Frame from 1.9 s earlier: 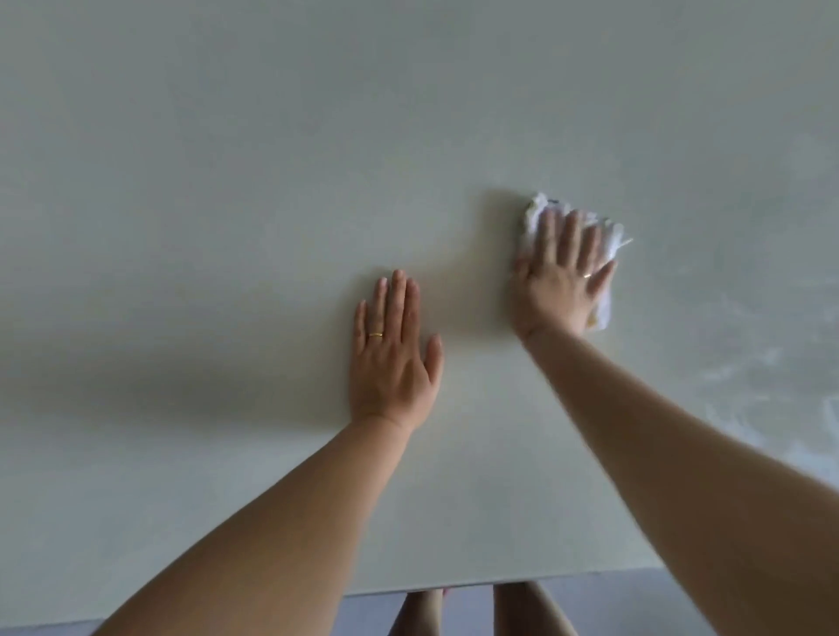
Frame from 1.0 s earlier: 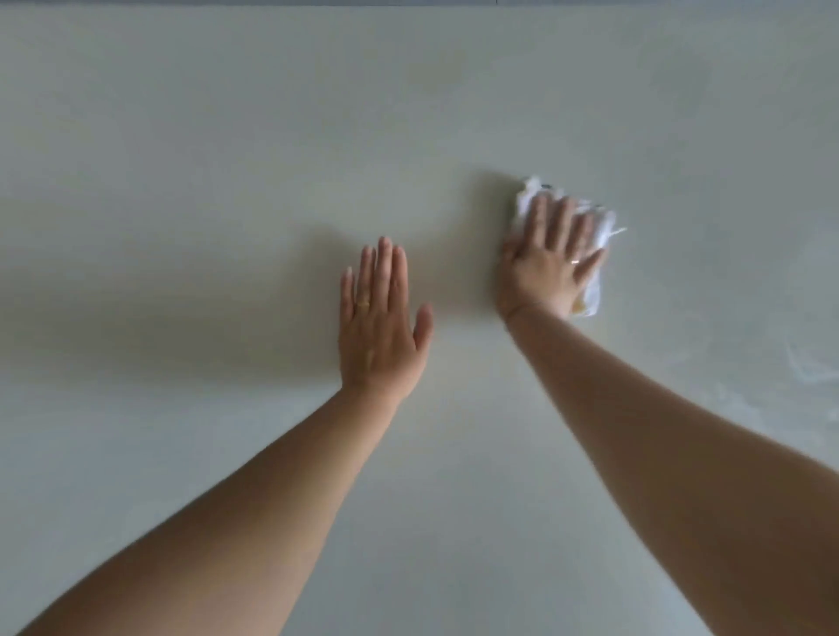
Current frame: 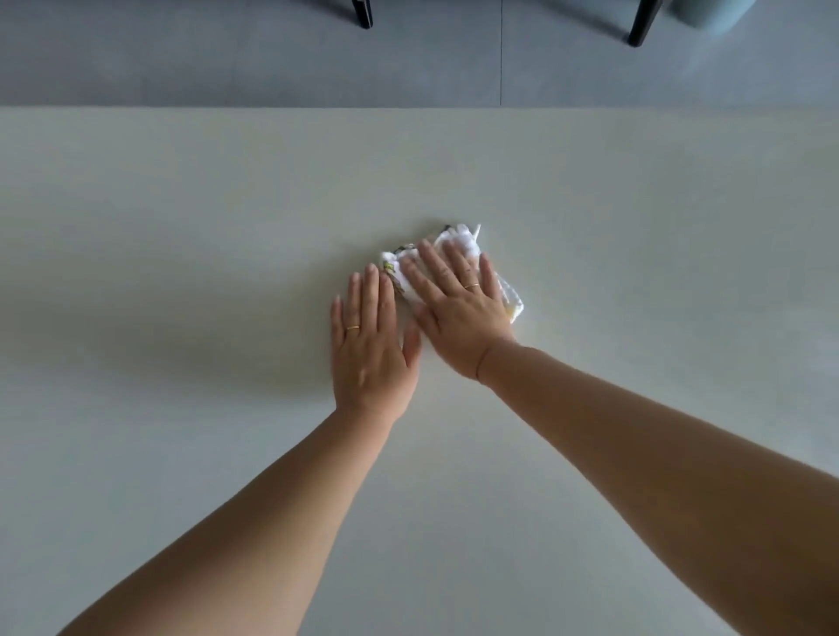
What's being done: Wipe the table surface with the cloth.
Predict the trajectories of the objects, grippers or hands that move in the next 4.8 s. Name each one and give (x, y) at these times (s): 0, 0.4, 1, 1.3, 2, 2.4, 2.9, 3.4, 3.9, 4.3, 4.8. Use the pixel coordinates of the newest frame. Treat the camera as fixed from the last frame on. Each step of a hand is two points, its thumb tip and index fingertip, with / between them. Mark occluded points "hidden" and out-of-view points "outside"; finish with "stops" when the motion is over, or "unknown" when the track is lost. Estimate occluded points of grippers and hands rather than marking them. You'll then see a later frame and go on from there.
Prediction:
white patterned cloth: (452, 279) (451, 239) (497, 168) (436, 158) (639, 165) (627, 230) (665, 300) (712, 379) (606, 435) (622, 458) (624, 544)
left hand: (411, 319)/(379, 276) (437, 295)/(404, 254) (437, 299)/(410, 254) (437, 298)/(408, 253) (439, 297)/(408, 253) (449, 310)/(413, 268) (509, 402)/(478, 348) (510, 400)/(479, 344) (542, 473)/(512, 411) (536, 497)/(510, 433) (531, 504)/(513, 433)
right hand: (415, 300)/(406, 254) (419, 246)/(415, 204) (464, 175)/(462, 136) (398, 174)/(391, 135) (602, 164)/(613, 128) (594, 241)/(594, 198) (634, 313)/(631, 271) (678, 382)/(685, 338) (579, 434)/(592, 377) (572, 466)/(596, 414) (585, 553)/(597, 495)

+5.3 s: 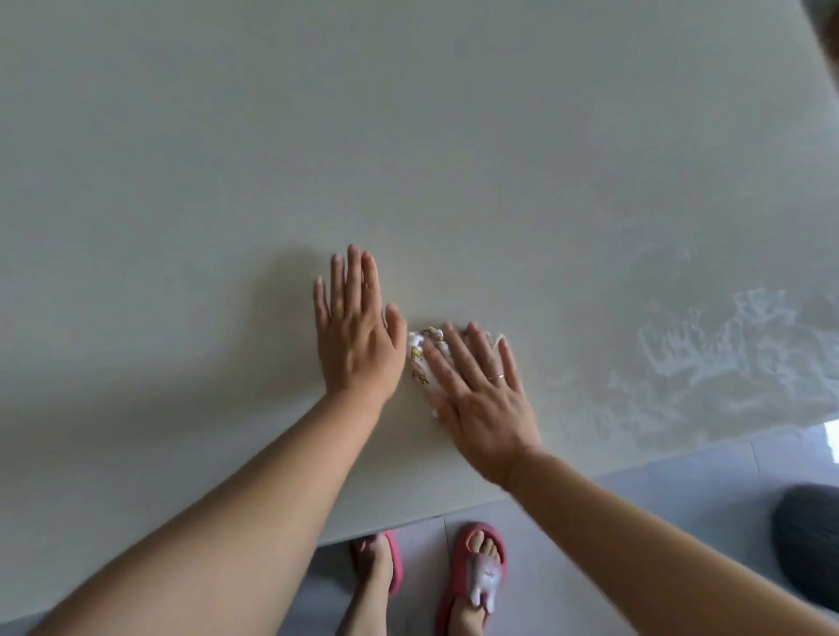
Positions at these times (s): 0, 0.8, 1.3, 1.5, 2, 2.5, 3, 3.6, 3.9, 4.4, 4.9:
white patterned cloth: (456, 367) (590, 401) (571, 488) (632, 476) (588, 425) (560, 385) (586, 379) (595, 402) (595, 402) (608, 417) (601, 370)
left hand: (387, 307)/(362, 259) (403, 373)/(377, 324) (450, 421)/(417, 374) (536, 438)/(519, 417) (546, 390)/(535, 410) (546, 365)/(532, 367) (560, 357)/(558, 350) (519, 375)/(516, 347) (504, 354)/(472, 311) (498, 354)/(473, 305) (497, 355)/(472, 307)
right hand: (438, 388)/(429, 339) (560, 421)/(576, 369) (570, 509)/(552, 445) (621, 469)/(597, 449) (636, 378)/(623, 402) (596, 365)/(569, 350) (627, 347)/(598, 341) (597, 390)/(615, 343) (540, 405)/(549, 356) (560, 435)/(549, 386) (558, 391)/(539, 347)

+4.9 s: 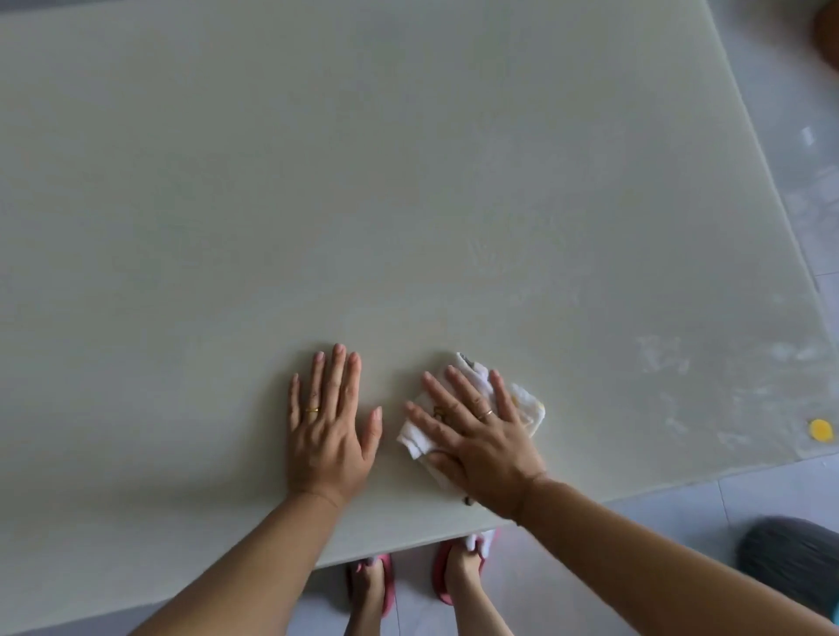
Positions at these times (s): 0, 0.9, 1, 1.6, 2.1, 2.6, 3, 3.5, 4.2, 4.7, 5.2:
white patterned cloth: (472, 422) (441, 354) (494, 306) (526, 232) (463, 202) (412, 175) (418, 138) (450, 83) (408, 45) (384, 11) (470, 10)
left hand: (370, 406)/(348, 355) (374, 408)/(350, 359) (373, 409)/(350, 359) (395, 242)/(367, 203) (393, 238)/(365, 203) (395, 243)/(360, 206) (393, 244)/(360, 206) (365, 116)/(335, 82) (373, 119)/(337, 90) stops
right hand: (426, 444)/(412, 397) (395, 369)/(387, 326) (449, 318)/(445, 279) (488, 216)/(508, 181) (423, 199)/(434, 162) (370, 189)/(361, 151) (376, 143)/(371, 105) (415, 83)/(408, 51) (370, 41)/(374, 8) (349, 12)/outside (438, 7)/outside

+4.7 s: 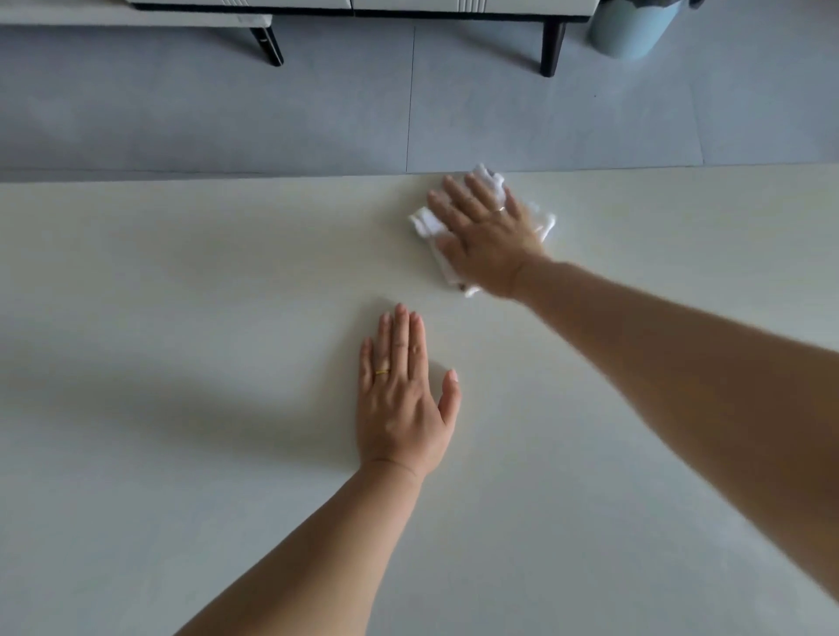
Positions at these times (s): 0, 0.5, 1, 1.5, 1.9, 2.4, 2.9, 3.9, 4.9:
white patterned cloth: (481, 229) (587, 242) (671, 278) (714, 378) (739, 446) (704, 557) outside outside outside
left hand: (445, 372)/(409, 318) (444, 370)/(408, 316) (446, 370)/(408, 315) (519, 455)/(480, 390) (559, 527)/(519, 460) (559, 532)/(520, 459) outside/(560, 634) outside outside
right hand: (439, 230)/(436, 189) (548, 236)/(547, 195) (625, 273)/(628, 231) (661, 363)/(687, 319) (686, 429)/(713, 383) (651, 551)/(666, 488) outside/(637, 615) outside outside

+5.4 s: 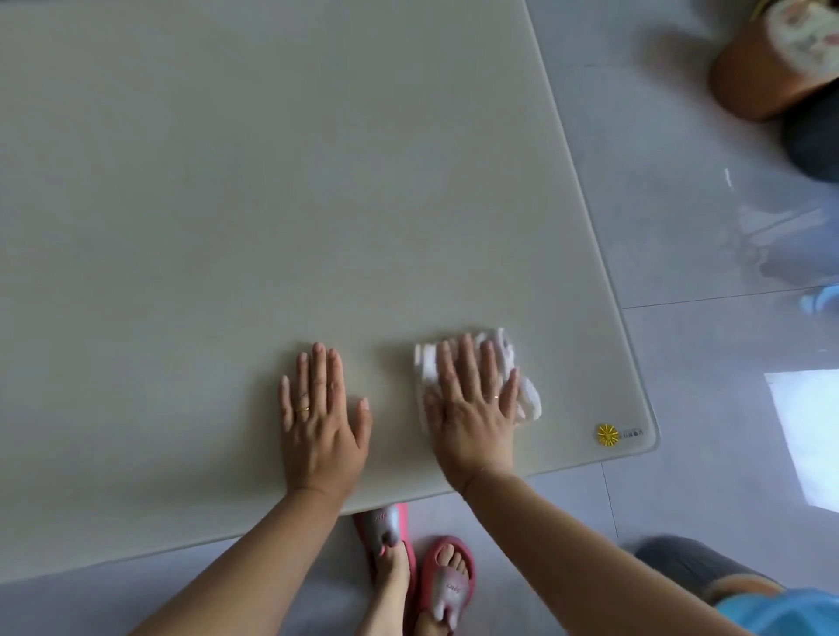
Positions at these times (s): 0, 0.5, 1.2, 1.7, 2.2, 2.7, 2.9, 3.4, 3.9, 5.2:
white patterned cloth: (475, 383) (469, 357) (506, 240) (465, 197) (472, 144) (492, 80) (457, 84) (444, 47) outside (538, 164)
left hand: (357, 400)/(326, 358) (401, 295)/(373, 256) (397, 302)/(372, 263) (408, 188)/(382, 158) (412, 188)/(390, 161) (413, 145)/(385, 114) (426, 99)/(394, 70) (427, 114)/(396, 85) (428, 116)/(398, 87) (479, 228)/(446, 197)
right hand: (435, 384)/(450, 340) (433, 372)/(429, 330) (467, 231)/(487, 202) (430, 208)/(432, 176) (449, 157)/(438, 126) (463, 82)/(462, 53) (428, 92)/(426, 63) (420, 57)/(410, 26) outside (509, 165)/(517, 134)

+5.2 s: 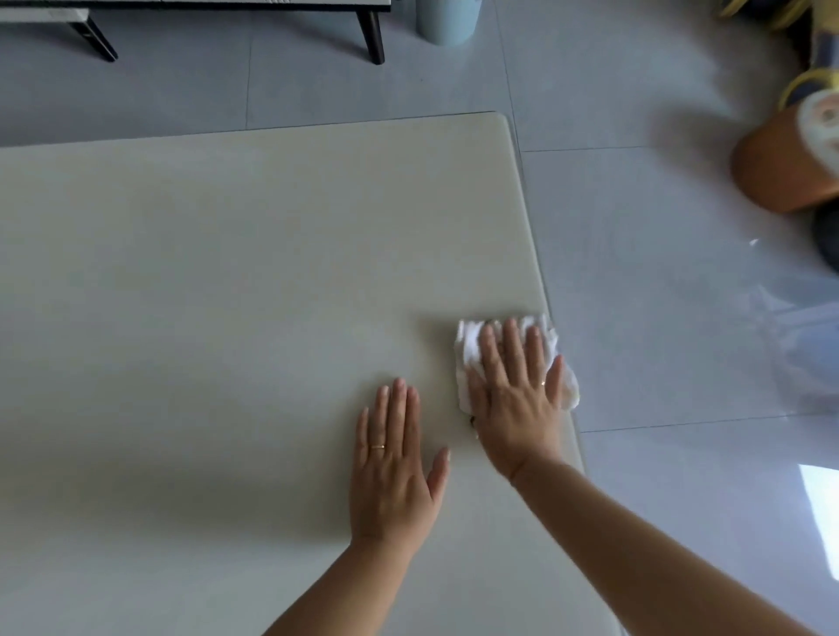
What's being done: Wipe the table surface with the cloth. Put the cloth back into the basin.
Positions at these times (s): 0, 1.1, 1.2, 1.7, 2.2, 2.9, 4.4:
white patterned cloth: (514, 370) (568, 635) outside outside outside outside outside
left hand: (440, 444)/(405, 394) (453, 630)/(422, 558) (450, 634)/(422, 558) (451, 634)/(422, 558) outside outside outside
right hand: (480, 370)/(493, 324) outside/(547, 567) outside/(545, 604) outside outside outside outside

